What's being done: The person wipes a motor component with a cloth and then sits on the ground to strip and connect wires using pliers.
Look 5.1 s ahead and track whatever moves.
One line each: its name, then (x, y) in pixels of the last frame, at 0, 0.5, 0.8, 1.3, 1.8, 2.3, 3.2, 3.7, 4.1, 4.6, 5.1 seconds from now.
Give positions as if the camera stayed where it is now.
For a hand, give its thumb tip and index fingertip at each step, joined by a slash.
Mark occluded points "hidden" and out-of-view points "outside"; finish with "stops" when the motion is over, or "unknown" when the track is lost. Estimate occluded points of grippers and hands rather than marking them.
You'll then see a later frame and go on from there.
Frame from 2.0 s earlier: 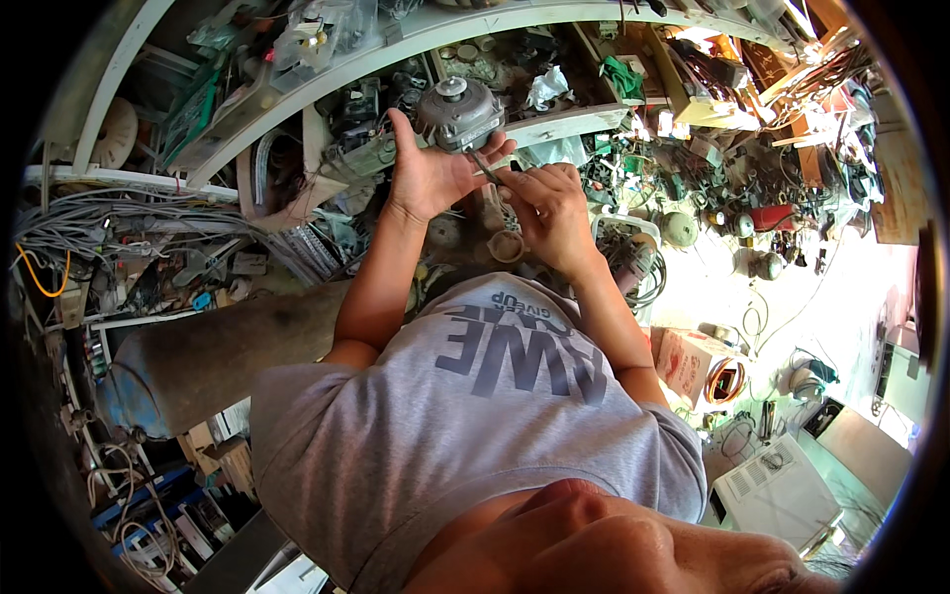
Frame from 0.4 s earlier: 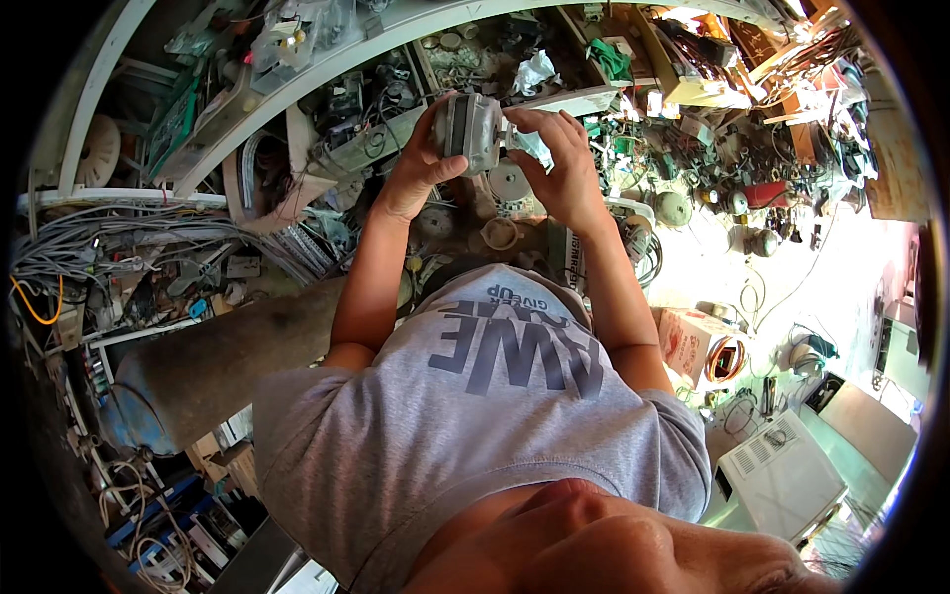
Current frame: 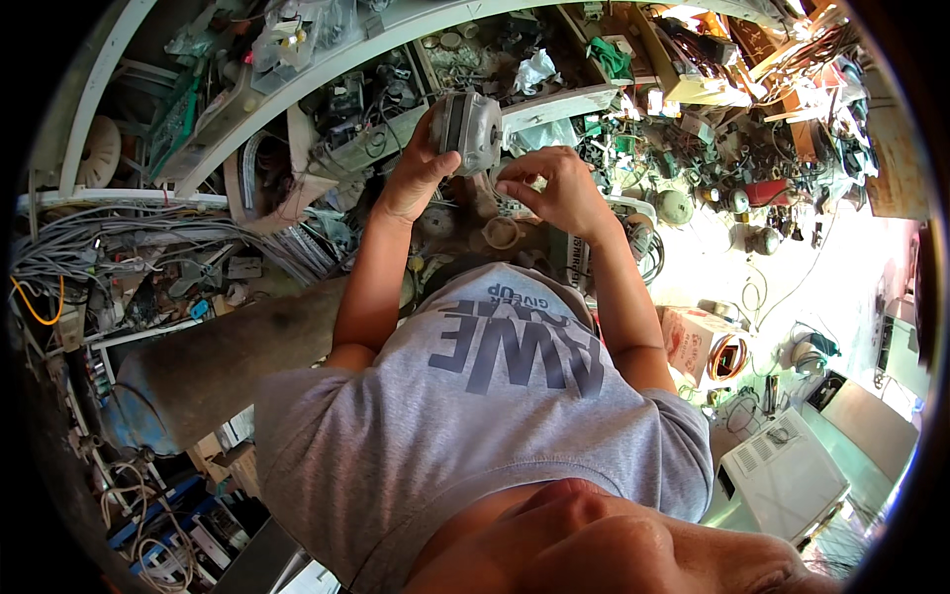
gray metal fan motor with black cable: (468, 131) (463, 126) (455, 119) (417, 103) (409, 106) (403, 108) (435, 115) (481, 129) (498, 137) (524, 146) (554, 161)
left hand: (455, 156)/(453, 100) (441, 146)/(454, 99) (419, 131)/(448, 97) (364, 108)/(434, 88) (357, 111)/(432, 94) (354, 119)/(426, 96) (443, 147)/(405, 92) (496, 175)/(443, 85) (492, 168)/(500, 94) (502, 176)/(493, 96) (447, 101)/(456, 77)
right hand: (514, 182)/(515, 169) (514, 165)/(509, 122) (527, 163)/(522, 148) (538, 179)/(541, 172) (520, 206)/(521, 192) (584, 153)/(570, 147) (627, 152)/(620, 145) (580, 149)/(575, 138) (518, 170)/(524, 134) (550, 166)/(536, 149) (583, 183)/(560, 170)

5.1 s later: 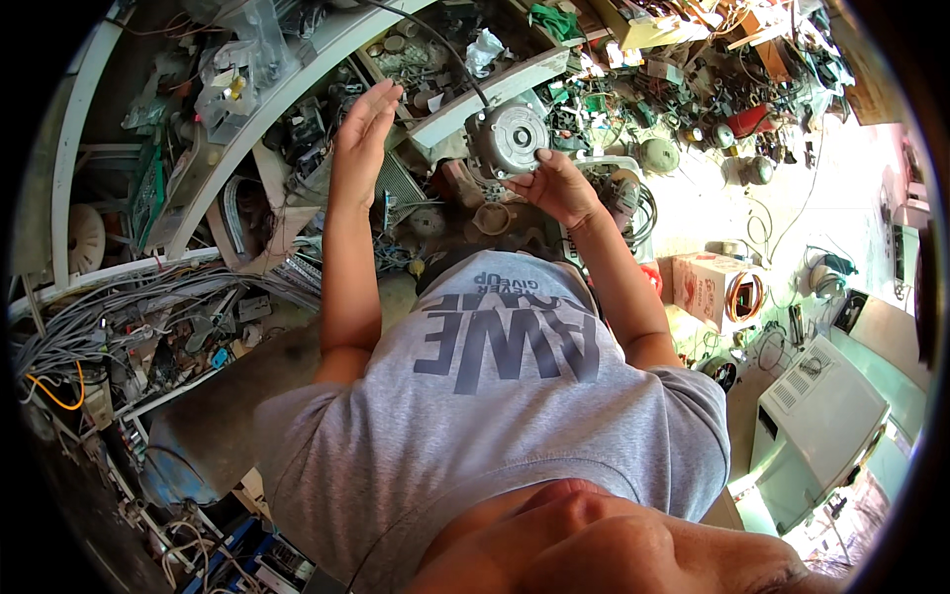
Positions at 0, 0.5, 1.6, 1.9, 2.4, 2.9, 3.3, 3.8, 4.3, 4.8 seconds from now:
gray metal fan motor with black cable: (509, 138) (525, 156) (516, 186) (514, 187) (516, 201) (509, 217) (532, 206) (504, 189) (478, 175) (447, 138)
left hand: (385, 109)/(389, 83) (414, 31)/(430, 28) (411, 42)/(440, 25) (488, 123)/(510, 124) (500, 169)/(513, 163) (517, 181)/(532, 169) (416, 218)/(410, 202) (510, 160)/(527, 155) (463, 135)/(478, 148) (420, 146)/(428, 129)
right hand: (543, 153)/(518, 146) (556, 171)/(538, 164) (528, 208)/(530, 168) (535, 190)/(537, 159) (535, 159)/(522, 139) (537, 166)/(540, 159) (535, 164)/(528, 160) (521, 134)/(520, 137) (480, 131)/(475, 122) (444, 146)/(441, 141)

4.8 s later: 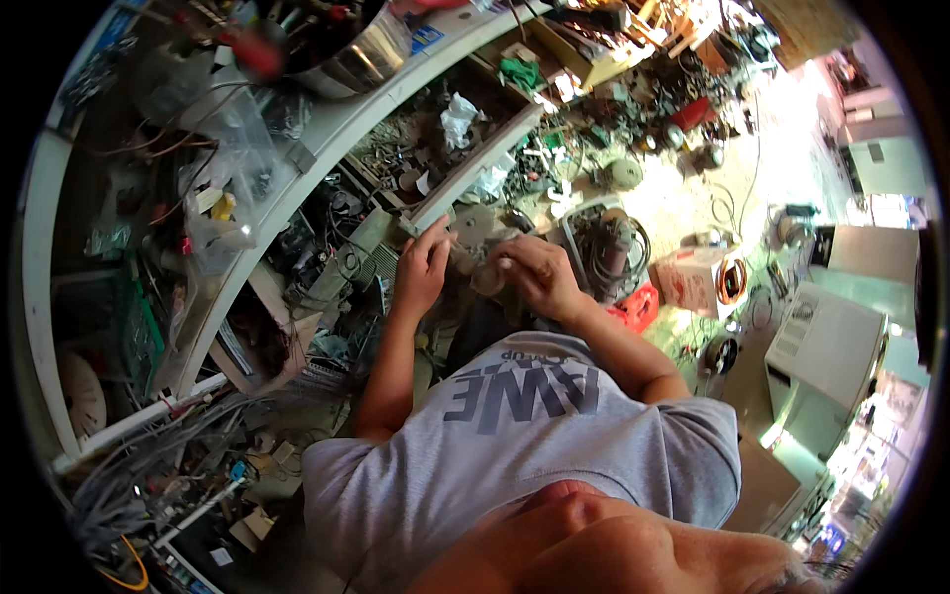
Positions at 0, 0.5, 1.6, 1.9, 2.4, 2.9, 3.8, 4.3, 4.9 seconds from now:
gray metal fan motor with black cable: (502, 249) hidden (572, 352) (597, 342) (612, 316) (630, 344) (753, 416) (765, 371) (780, 310)
left hand: (450, 249)/(448, 228) (493, 254)/(502, 255) (609, 297)/(605, 292) (634, 310)/(630, 304) (624, 281)/(626, 283) (651, 315)/(651, 315) (782, 377)/(780, 374) (792, 329)/(787, 328) (815, 251)/(812, 244)
right hand: (502, 259)/(496, 254) (504, 255)/(505, 245) (629, 292)/(624, 284) (644, 313)/(646, 310) (681, 355)/(675, 356) (566, 452)/(565, 454) (625, 478)/(621, 478) (659, 460)/(654, 463) (752, 395)/(747, 394)

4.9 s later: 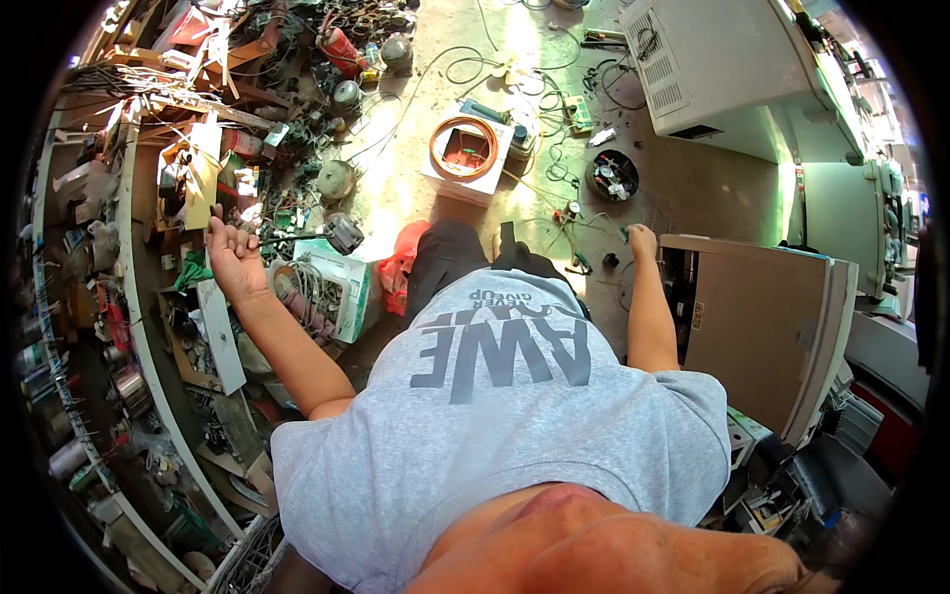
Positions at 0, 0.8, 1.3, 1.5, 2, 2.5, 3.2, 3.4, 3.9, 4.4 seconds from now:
gray metal fan motor with black cable: (343, 233) (283, 116) (299, 38) outside outside outside outside (576, 5) (607, 34) (610, 30)
left hand: (209, 222)/(216, 208) (241, 125)/(246, 123) (280, 22)/(285, 23) outside outside outside outside outside (595, 11)/(596, 14) (586, 30)/(584, 30)
right hand: (628, 232)/(625, 232) (502, 173)/(508, 182) (485, 194)/(491, 198) (484, 181)/(491, 197) (514, 3)/(530, 11) outside outside outside outside (571, 84)/(569, 89)

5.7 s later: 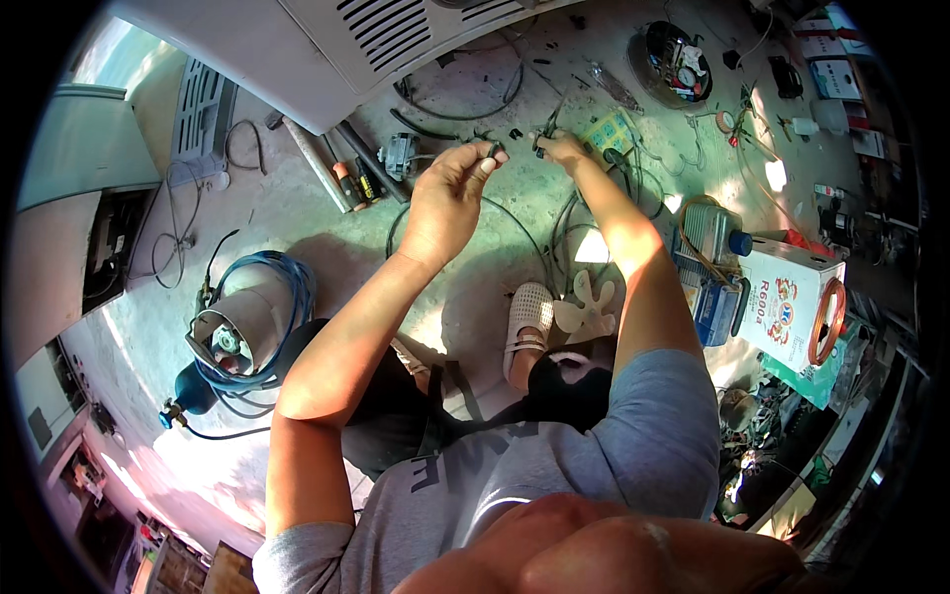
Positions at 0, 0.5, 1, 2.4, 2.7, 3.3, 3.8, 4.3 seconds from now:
large dark metal scissors: (548, 131) (505, 167) (483, 180) (486, 178) (491, 175) (486, 182) stops
left hand: (494, 164)/(497, 158) (452, 165)/(451, 162) (455, 170)/(457, 166) (456, 171)/(455, 168) (466, 171)/(461, 167) (458, 176)/(455, 177) (463, 183)/(459, 186) (465, 182)/(461, 186)
right hand: (534, 140)/(543, 148) (511, 234)/(529, 200) (502, 245)/(527, 212) (511, 221)/(534, 199) (513, 218)/(535, 196) (513, 225)/(536, 196) (515, 224)/(539, 200) (516, 225)/(537, 204)

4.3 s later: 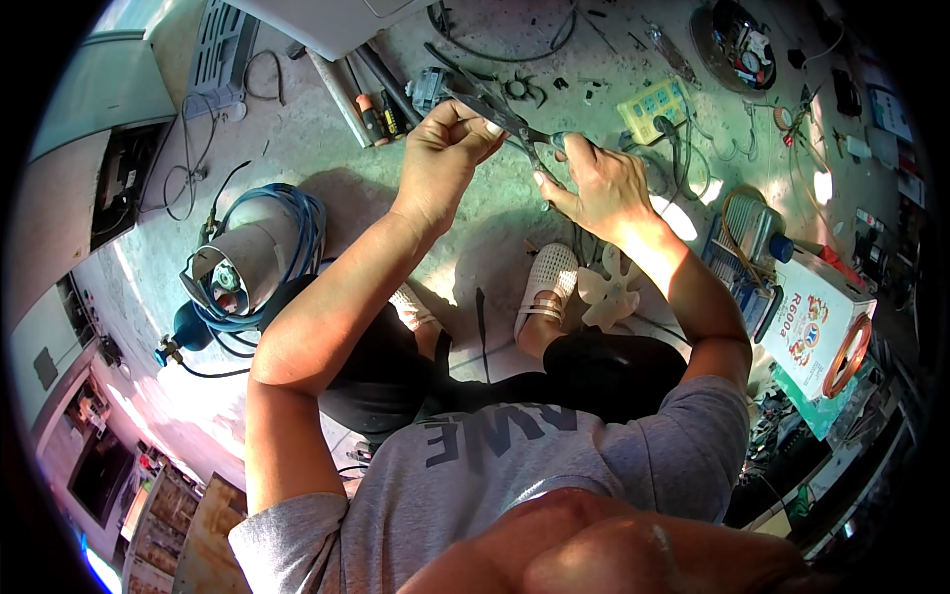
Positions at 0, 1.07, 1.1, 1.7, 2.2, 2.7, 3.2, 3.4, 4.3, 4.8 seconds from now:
large dark metal scissors: (520, 129) (520, 128) (522, 128) (522, 131) (523, 131) (521, 130) (521, 133) (521, 135) (528, 126) (557, 145)
left hand: (495, 123)/(489, 127) (507, 131)/(500, 132) (511, 136)/(504, 137) (496, 125)/(492, 117) (497, 128)/(489, 132) (498, 127)/(491, 129) (500, 133)/(496, 122) (500, 136)/(495, 127) (499, 128)/(502, 127) (514, 132)/(503, 144)
right hand: (549, 178)/(575, 158) (545, 169)/(577, 143) (544, 169)/(577, 144) (541, 177)/(579, 151) (548, 174)/(580, 147) (546, 171)/(575, 149) (544, 171)/(575, 143) (544, 172)/(575, 143) (544, 172)/(573, 163) (579, 164)/(587, 196)

